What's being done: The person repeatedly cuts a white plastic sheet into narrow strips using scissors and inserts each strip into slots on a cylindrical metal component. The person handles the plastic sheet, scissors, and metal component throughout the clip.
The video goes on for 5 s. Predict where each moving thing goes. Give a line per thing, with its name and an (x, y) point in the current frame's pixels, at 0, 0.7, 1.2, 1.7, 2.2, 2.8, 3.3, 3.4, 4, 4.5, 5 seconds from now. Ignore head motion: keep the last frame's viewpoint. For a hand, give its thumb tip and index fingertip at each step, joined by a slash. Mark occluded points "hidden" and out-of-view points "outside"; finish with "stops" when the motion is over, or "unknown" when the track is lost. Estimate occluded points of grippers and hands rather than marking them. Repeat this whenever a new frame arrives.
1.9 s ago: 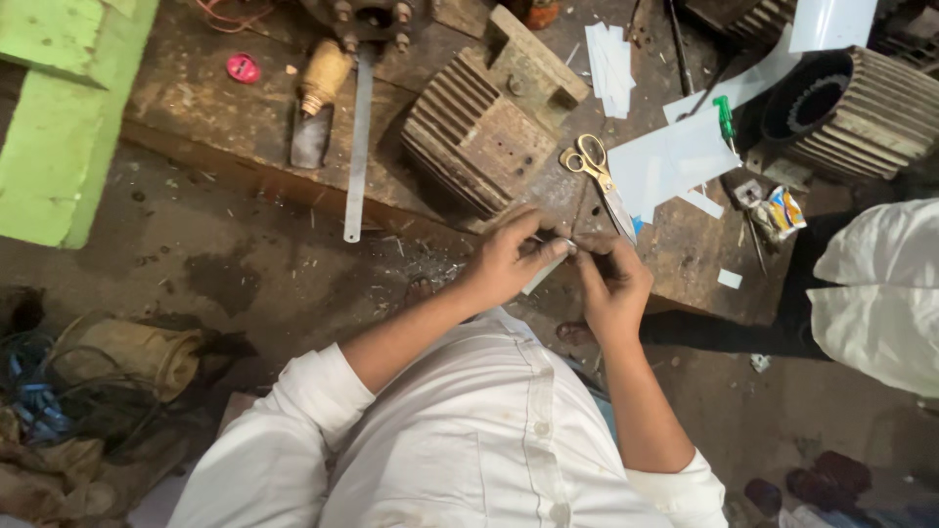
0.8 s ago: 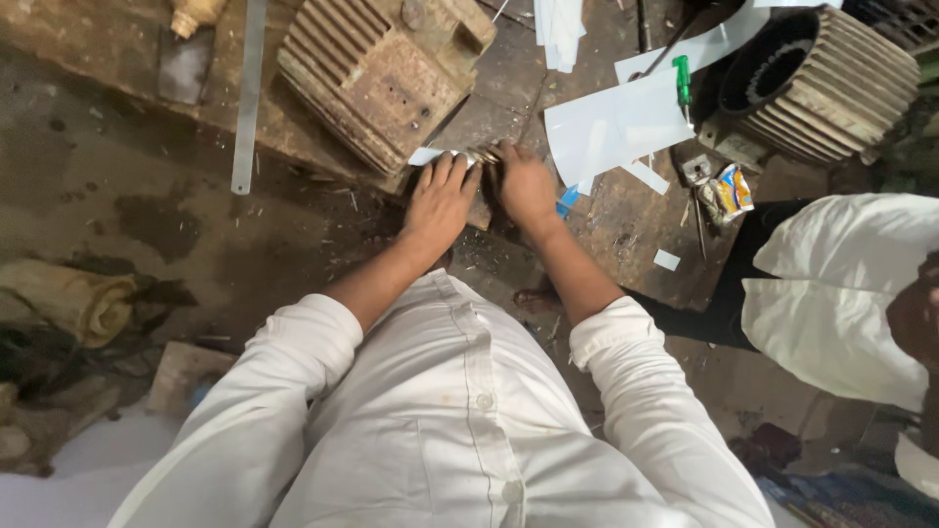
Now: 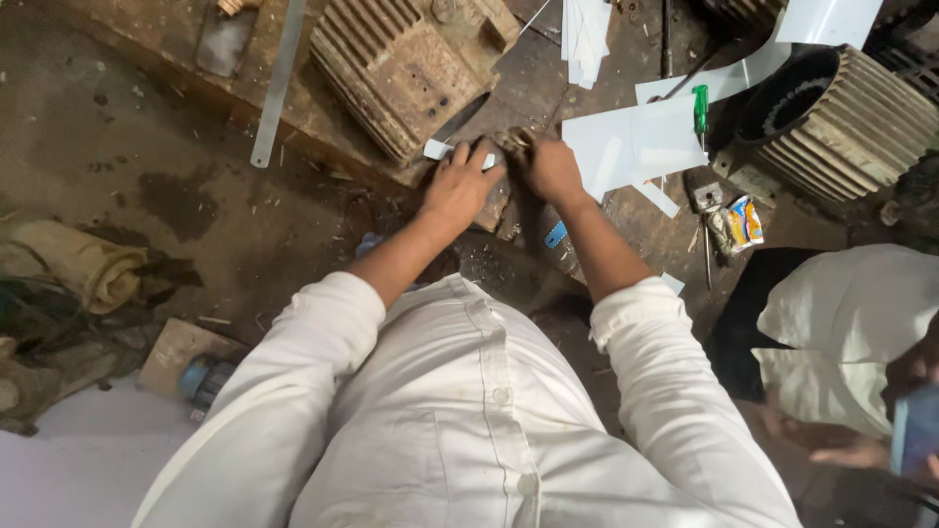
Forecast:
gold-handled scissors: (516, 144) (607, 180) (537, 163) (520, 186) (548, 134) (557, 162) stops
narrow white plastic strip: (452, 153) (548, 172) (456, 154) (472, 162) (466, 177) (458, 200) (460, 147) hidden hidden hidden hidden
left hand: (483, 183)/(497, 170) (555, 160)/(544, 151) (502, 183)/(503, 175) (492, 205)/(491, 195) (516, 168)/(525, 155) (445, 189)/(442, 168) (381, 195)/(379, 180) (376, 201)/(376, 186) (364, 169)/(363, 156) (353, 61)/(282, 18) (366, 131)/(336, 82)
right hand: (510, 147)/(514, 126) (566, 169)/(569, 159) (527, 164)/(540, 145) (532, 180)/(519, 162) (547, 143)/(568, 125) (461, 216)/(468, 188) (450, 139)/(455, 130) (450, 141)/(454, 130) (456, 143)/(462, 125) (447, 137)/(457, 124) (492, 144)/(491, 133)

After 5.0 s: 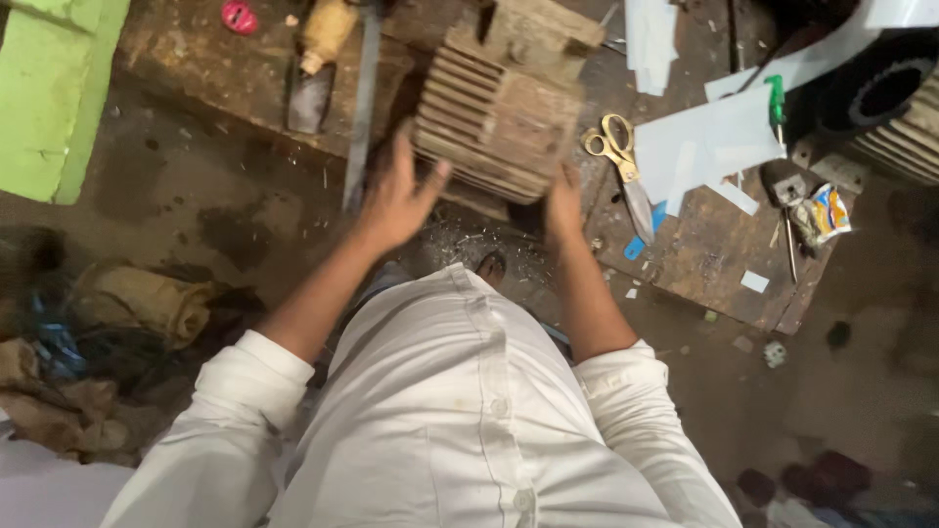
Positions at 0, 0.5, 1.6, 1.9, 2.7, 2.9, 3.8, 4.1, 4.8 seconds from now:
rusty finned motor housing: (502, 110) (529, 120) (550, 129) (521, 132) (486, 115) (514, 115) (476, 108) (477, 106) (549, 6)
narrow white plastic strip: hidden hidden hidden hidden (658, 18) (680, 14) (662, 175) (620, 197) (607, 248)
left hand: (444, 162)/(404, 112) (438, 132)/(435, 110) (448, 178)/(460, 135) (431, 156)/(447, 128) (592, 90)/(556, 82) (566, 181)/(560, 149) (499, 163)/(455, 134) (500, 169)/(457, 120) (611, 244)/(612, 220)
right hand: (553, 152)/(549, 140) (583, 142)/(570, 130) (580, 169)/(572, 160) (571, 182)/(563, 171) (673, 29)/(689, 17) (688, 32)/(705, 20) (674, 205)/(682, 195) (660, 215)/(663, 205) (632, 237)/(634, 228)

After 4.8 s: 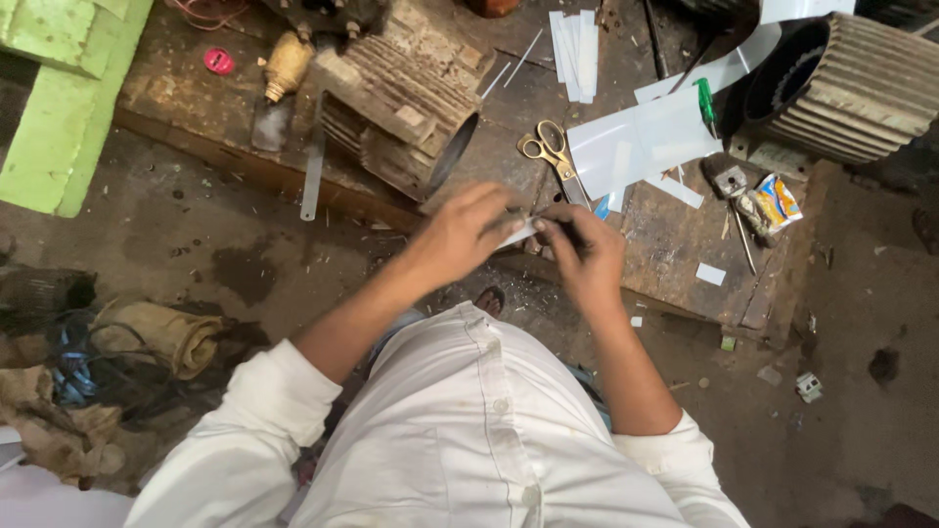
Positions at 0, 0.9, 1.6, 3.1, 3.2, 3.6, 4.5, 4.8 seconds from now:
gold-handled scissors: (562, 166) (562, 166) (562, 166) (562, 166) (562, 166) (562, 166) (536, 207) (540, 197)
narrow white plastic strip: (519, 233) (481, 248) (456, 214) (468, 205) (463, 214) (477, 226) (484, 176) (484, 176)
left hand: (516, 226)/(518, 205) (497, 218)/(498, 207) (461, 187)/(456, 177) (468, 190)/(469, 179) (466, 187)/(468, 172) (485, 198)/(480, 190) (502, 220)/(515, 195) (496, 225)/(510, 199)
right hand: (544, 223)/(547, 215) (509, 227)/(515, 221) (483, 190)/(484, 184) (481, 205)/(490, 203) (486, 208)/(494, 202) (498, 217)/(504, 210) (544, 200)/(548, 184) (535, 198)/(541, 193)

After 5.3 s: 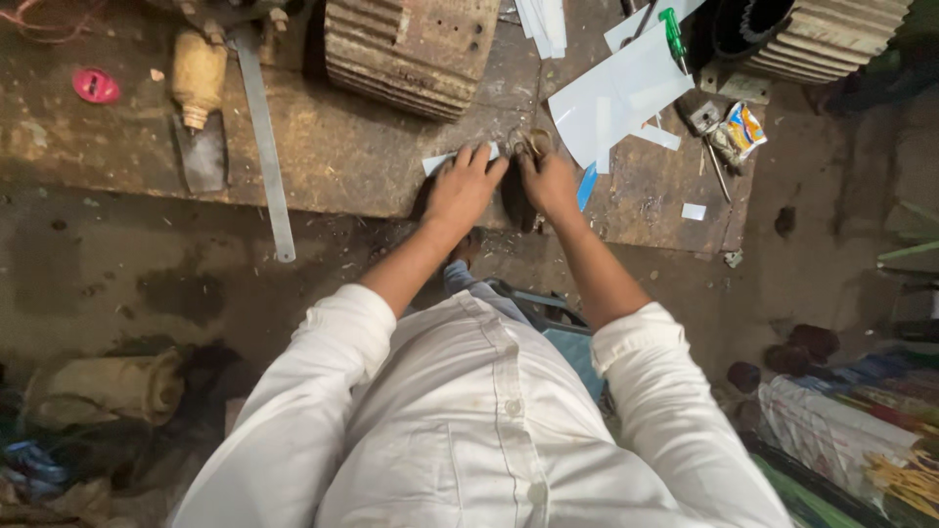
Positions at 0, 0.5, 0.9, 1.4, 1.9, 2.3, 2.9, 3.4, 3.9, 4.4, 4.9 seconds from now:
gold-handled scissors: (531, 153) (552, 190) (568, 183) (537, 162) (521, 164) (513, 170) (548, 108) (547, 141) stops
rusty finned motor housing: (408, 51) (408, 51) (408, 51) (408, 51) (408, 51) (408, 51) (408, 51) (408, 51) (435, 71) (407, 109) (416, 108)
narrow white plastic strip: (452, 158) (513, 178) (517, 203) (448, 150) (461, 155) (458, 155) (535, 135) (565, 137) (525, 160) (444, 146) hidden
left hand: (486, 181)/(501, 160) (508, 222)/(516, 215) (516, 176)/(505, 168) (497, 180)/(497, 169) (484, 206)/(493, 176) (486, 201)/(491, 184) (516, 127)/(522, 103) (540, 52)/(539, 16) (430, 49)/outside (395, 183)/(373, 145) (416, 178)/(374, 140)
right hand: (519, 147)/(530, 145) (518, 174)/(515, 188) (523, 181)/(536, 174) (523, 166)/(533, 147) (509, 163)/(527, 154) (519, 167)/(517, 154) (530, 154)/(553, 113) (558, 145)/(568, 125) (515, 165)/(519, 150) (433, 146)/(436, 136) (434, 143)/(434, 128)

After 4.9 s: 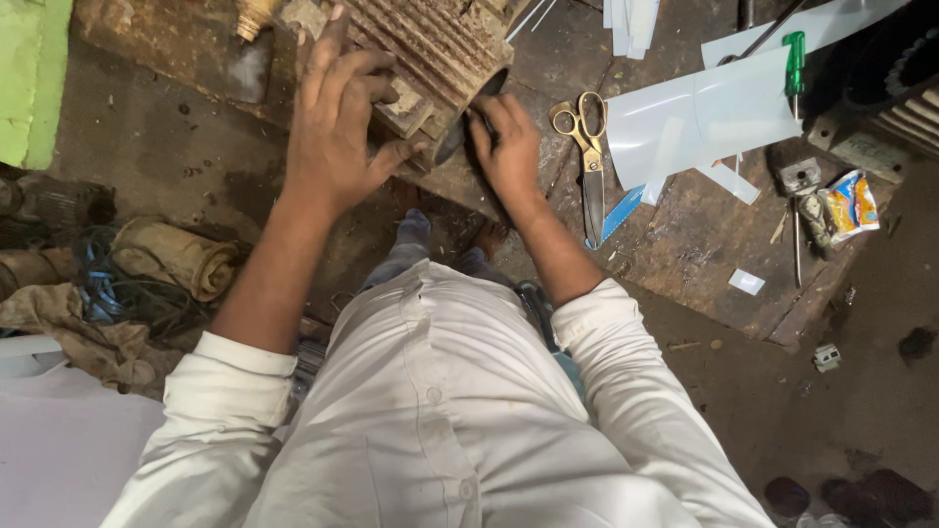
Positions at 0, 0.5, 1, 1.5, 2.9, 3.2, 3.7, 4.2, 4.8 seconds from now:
gold-handled scissors: (590, 154) (590, 154) (590, 154) (590, 154) (590, 154) (590, 154) (590, 154) (590, 154) (584, 186)
rusty finned motor housing: (418, 66) (414, 62) (416, 56) (416, 45) (530, 57) (543, 66) (524, 70) (470, 45) (433, 33)
left hand: (422, 145)/(382, 92) (430, 137)/(385, 87) (436, 129)/(389, 84) (417, 134)/(379, 59) (422, 68)/(414, 34) (425, 84)/(430, 54) (418, 54)/(422, 40) (377, 40)/(389, 13) outside
right hand: (474, 119)/(478, 103) (470, 115)/(474, 89) (470, 117)/(480, 108) (479, 123)/(487, 108) (571, 74)/(568, 69) (565, 84)/(561, 81) (566, 116)/(558, 112) (513, 140)/(512, 148) (554, 114)/(557, 104)

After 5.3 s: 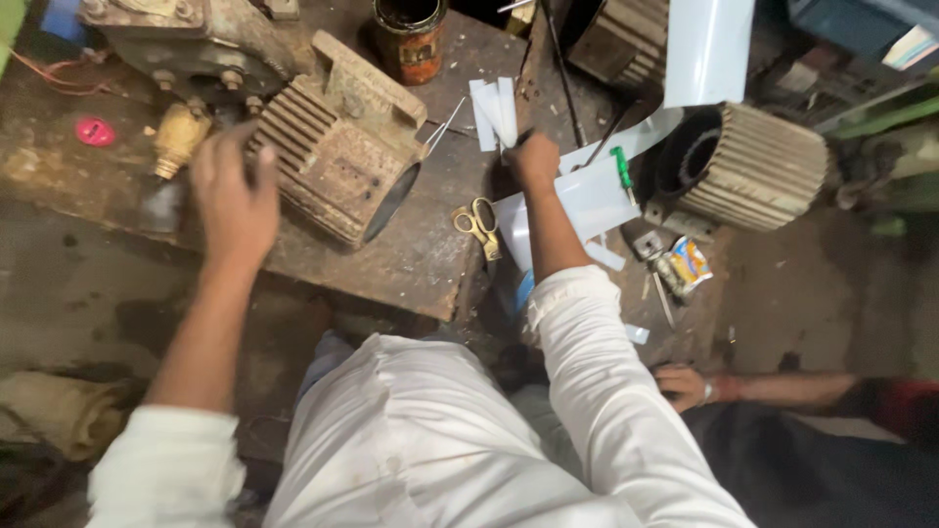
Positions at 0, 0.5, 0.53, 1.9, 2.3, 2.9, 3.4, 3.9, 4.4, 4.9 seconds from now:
narrow white plastic strip: hidden (509, 118) (509, 127) (534, 131) (492, 198) (443, 243) (431, 300) (432, 332) (443, 319) (434, 309)
narrow white plastic strip: hidden hidden hidden (564, 110) (514, 183) stops
left hand: (266, 148)/(249, 127) (204, 255)/(214, 245) (211, 255)/(221, 245) (239, 283)/(252, 271) (344, 296)/(352, 279) (388, 291)/(393, 267) (418, 287)/(421, 280) (427, 307)/(421, 295) (442, 334)/(433, 301) (421, 315)/(417, 297)
right hand: (502, 149)/(520, 138) (536, 139)/(551, 141) (541, 137)/(556, 141) (565, 148)/(573, 145) (539, 203)/(542, 205) (494, 249)/(505, 236) (440, 324)/(445, 299) (451, 309)/(452, 296) (457, 318)/(459, 310) (452, 306)/(459, 297)

